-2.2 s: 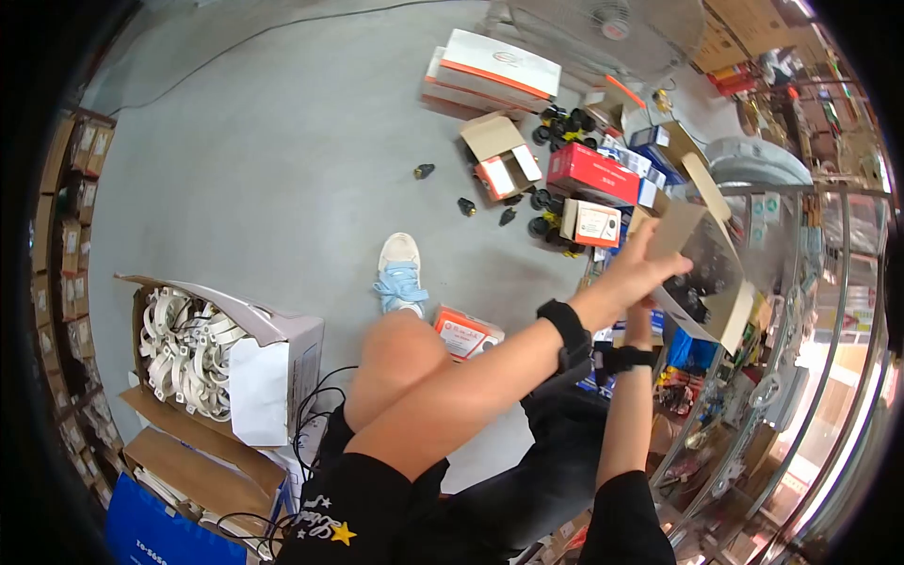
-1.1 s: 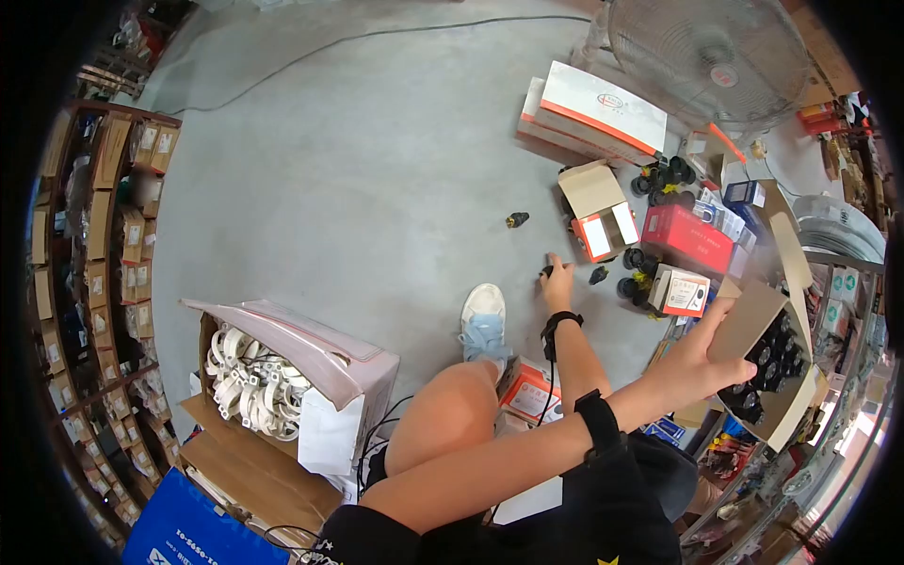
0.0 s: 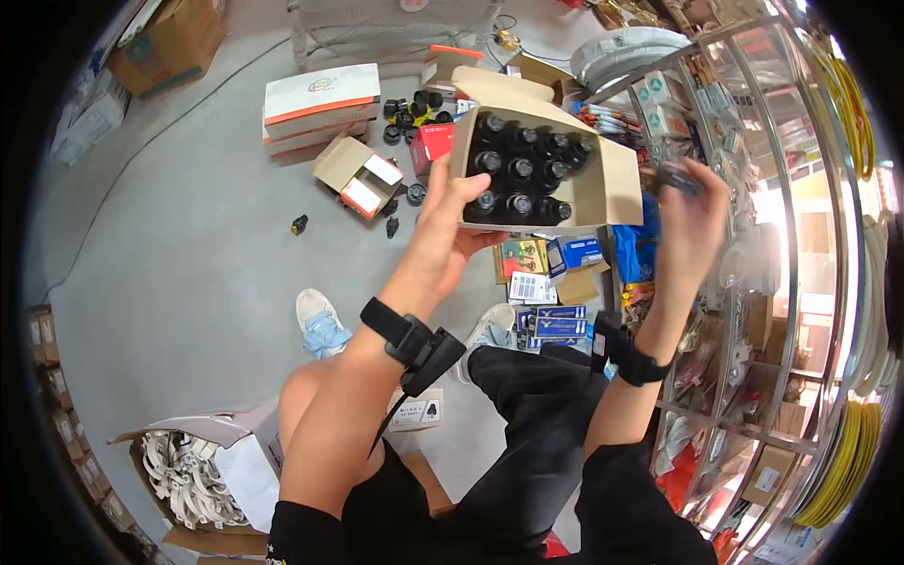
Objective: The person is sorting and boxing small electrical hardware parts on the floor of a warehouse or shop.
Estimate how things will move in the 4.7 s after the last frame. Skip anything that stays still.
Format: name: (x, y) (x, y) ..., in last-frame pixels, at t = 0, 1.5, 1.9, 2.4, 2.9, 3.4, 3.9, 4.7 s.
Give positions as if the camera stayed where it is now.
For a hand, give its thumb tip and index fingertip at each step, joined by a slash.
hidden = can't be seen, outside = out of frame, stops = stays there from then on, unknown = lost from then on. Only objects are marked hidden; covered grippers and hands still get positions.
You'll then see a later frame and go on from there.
white and orange box of black lamp holders: (530, 169) (493, 140) (410, 108) (326, 105) (402, 118) (488, 183) (517, 386) (456, 563)
black lamp holder with brass end: (299, 225) (299, 225) (299, 225) (305, 240) (339, 287) (374, 288) (653, 485) outside
left hand: (476, 172)/(475, 147) (469, 154)/(457, 124) (403, 125)/(386, 103) (316, 130)/(311, 104) (378, 134)/(369, 111) (415, 202)/(409, 163) (455, 430)/(454, 350) outside/(398, 548)
right hand: (640, 175)/(663, 147) (553, 175)/(542, 159) (307, 230)/(309, 213) (303, 242)/(303, 240) (344, 280)/(341, 279) (381, 287)/(379, 274) (650, 477)/(671, 454) outside

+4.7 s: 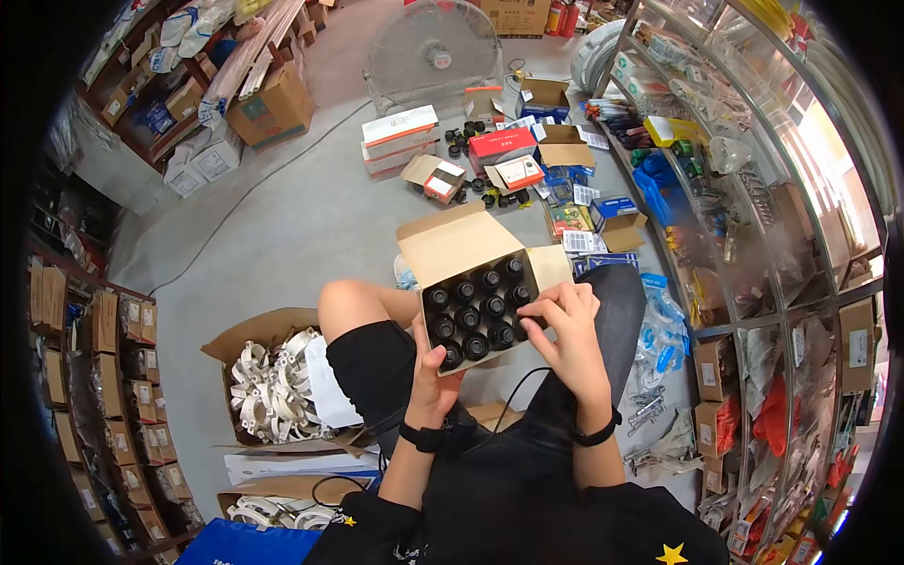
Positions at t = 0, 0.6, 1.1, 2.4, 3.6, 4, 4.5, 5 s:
white and orange box of black lamp holders: (480, 309) (482, 312) (506, 324) (505, 344) (509, 336) (503, 328) (510, 346) (487, 326)
left hand: (443, 346)/(436, 304) (435, 345)/(438, 310) (440, 341)/(458, 304) (470, 340)/(461, 317) (476, 365)/(450, 295) (483, 363)/(443, 289) (506, 374)/(477, 311) (484, 341)/(461, 314)
right hand: (527, 325)/(529, 303) (583, 287)/(581, 260) (546, 317)/(544, 280) (573, 331)/(535, 320) (556, 338)/(542, 316) (529, 343)/(541, 277) (534, 383)/(526, 307) unknown

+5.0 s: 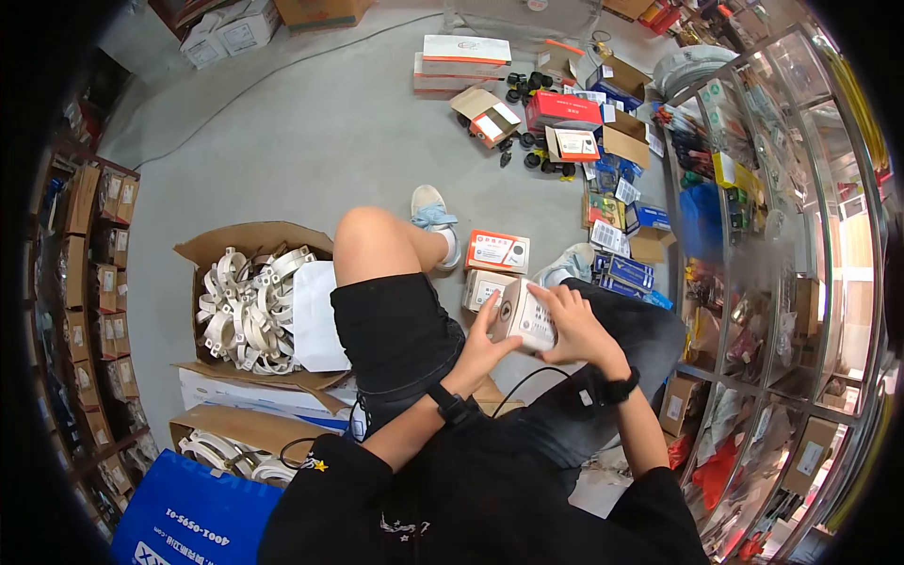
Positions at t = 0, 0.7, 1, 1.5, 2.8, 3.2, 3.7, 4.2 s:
white and orange box of black lamp holders: (525, 316) (494, 294) (494, 289) (506, 290) stops
left hand: (517, 331)/(494, 289) (496, 319)/(506, 310) (497, 318)/(509, 312) (543, 338)/(535, 327) (492, 305)/(499, 306) (490, 303)/(497, 304) (493, 302)/(500, 301) (516, 113)/(523, 121)

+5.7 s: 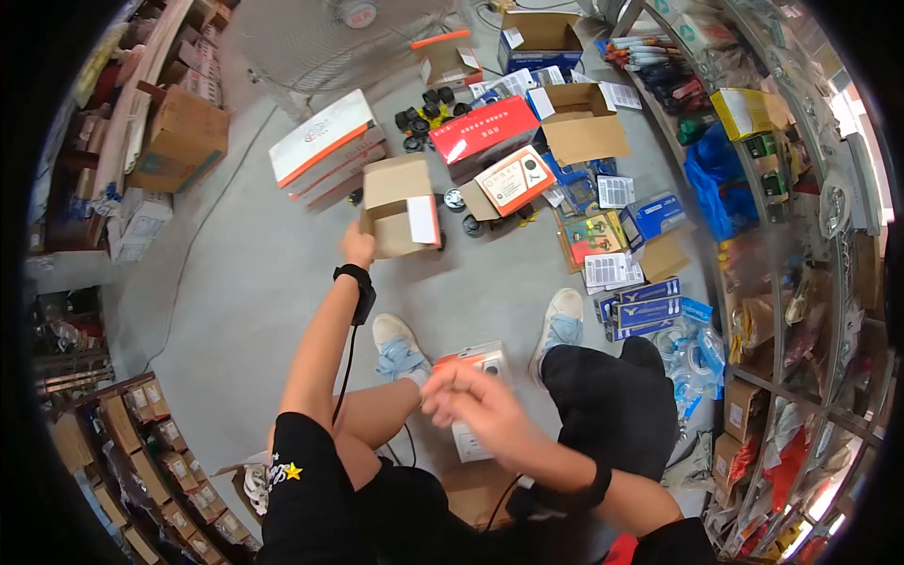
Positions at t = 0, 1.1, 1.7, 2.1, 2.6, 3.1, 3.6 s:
empty open cardboard box with white and orange flaps: (400, 219) (468, 302) (493, 308) (485, 315) (486, 306) (479, 318) (528, 236)
left hand: (370, 232)/(370, 218) (345, 288)/(385, 265) (385, 297)/(400, 271) (418, 322)/(415, 273) (426, 328)/(396, 260) (423, 302)/(417, 278) (393, 279)/(392, 262)
right hand: (445, 382)/(434, 375) (590, 293)/(573, 272) (629, 290)/(610, 254) (598, 304)/(601, 274) (557, 297)/(557, 281) (569, 298)/(564, 264) (566, 321)/(594, 267)

